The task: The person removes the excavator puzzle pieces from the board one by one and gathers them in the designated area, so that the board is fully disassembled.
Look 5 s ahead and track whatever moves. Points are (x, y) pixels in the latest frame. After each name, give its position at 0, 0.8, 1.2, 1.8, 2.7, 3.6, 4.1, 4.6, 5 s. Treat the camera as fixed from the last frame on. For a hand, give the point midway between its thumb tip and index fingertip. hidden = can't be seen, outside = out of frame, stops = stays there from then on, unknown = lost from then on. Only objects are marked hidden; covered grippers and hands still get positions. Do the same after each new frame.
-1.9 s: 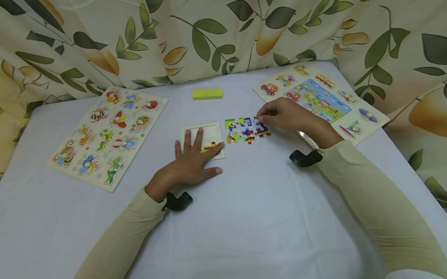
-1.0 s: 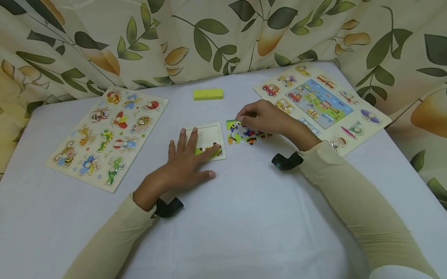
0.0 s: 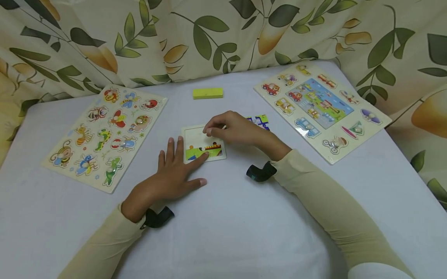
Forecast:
green puzzle piece with blue patch: (191, 155) (191, 155) (191, 155) (191, 154) (191, 154) (193, 148) (202, 143) (214, 139) (223, 141)
right hand: (214, 133) (197, 140) (195, 142) (194, 144) (194, 147) (197, 139) (208, 135) (220, 132) (230, 133)

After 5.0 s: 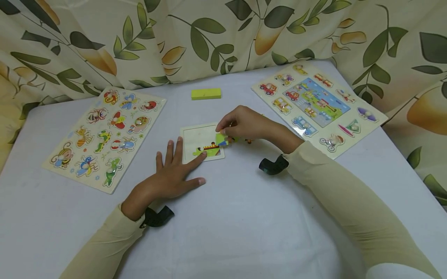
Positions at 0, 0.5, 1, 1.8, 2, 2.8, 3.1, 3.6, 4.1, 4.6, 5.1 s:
green puzzle piece with blue patch: (221, 140) (227, 147) (232, 149) (233, 152) stops
right hand: (228, 133) (232, 138) (239, 143) (240, 145) (239, 147) (239, 145) (236, 143) (231, 133) (223, 133) (212, 135) (207, 138)

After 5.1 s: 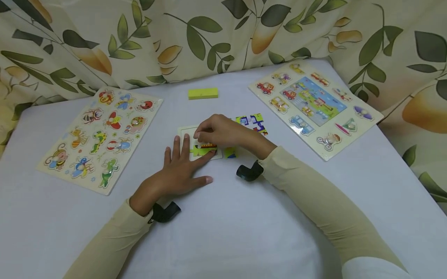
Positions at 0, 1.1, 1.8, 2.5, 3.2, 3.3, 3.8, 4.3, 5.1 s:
mostly green puzzle piece: (199, 151) (198, 153) (197, 152) (204, 141) (218, 141) (221, 141) (235, 143) (244, 147) (247, 151)
right hand: (204, 138) (200, 144) (202, 148) (208, 136) (223, 136) (225, 136) (240, 137) (250, 141) (252, 146)

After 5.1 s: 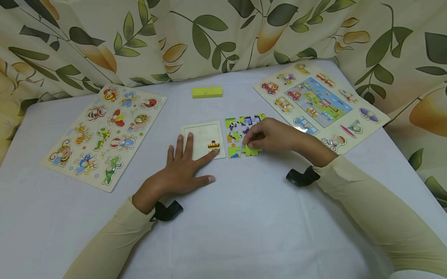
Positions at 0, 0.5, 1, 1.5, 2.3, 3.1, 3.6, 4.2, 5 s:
green puzzle piece with orange and red stripe: (214, 146) (214, 146) (214, 146) (214, 146) (219, 150) (218, 152) (217, 151) (216, 152) (223, 142)
right hand: (255, 146) (254, 147) (254, 146) (249, 140) (234, 136) (220, 144) (218, 143) (220, 146) (228, 136)

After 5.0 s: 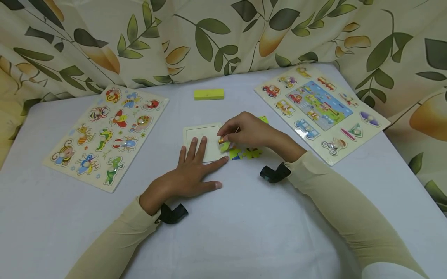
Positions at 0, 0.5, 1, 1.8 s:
green puzzle piece with orange and red stripe: (224, 144) (239, 140) (255, 142) hidden
right hand: (229, 138) (246, 134) (261, 137) unknown

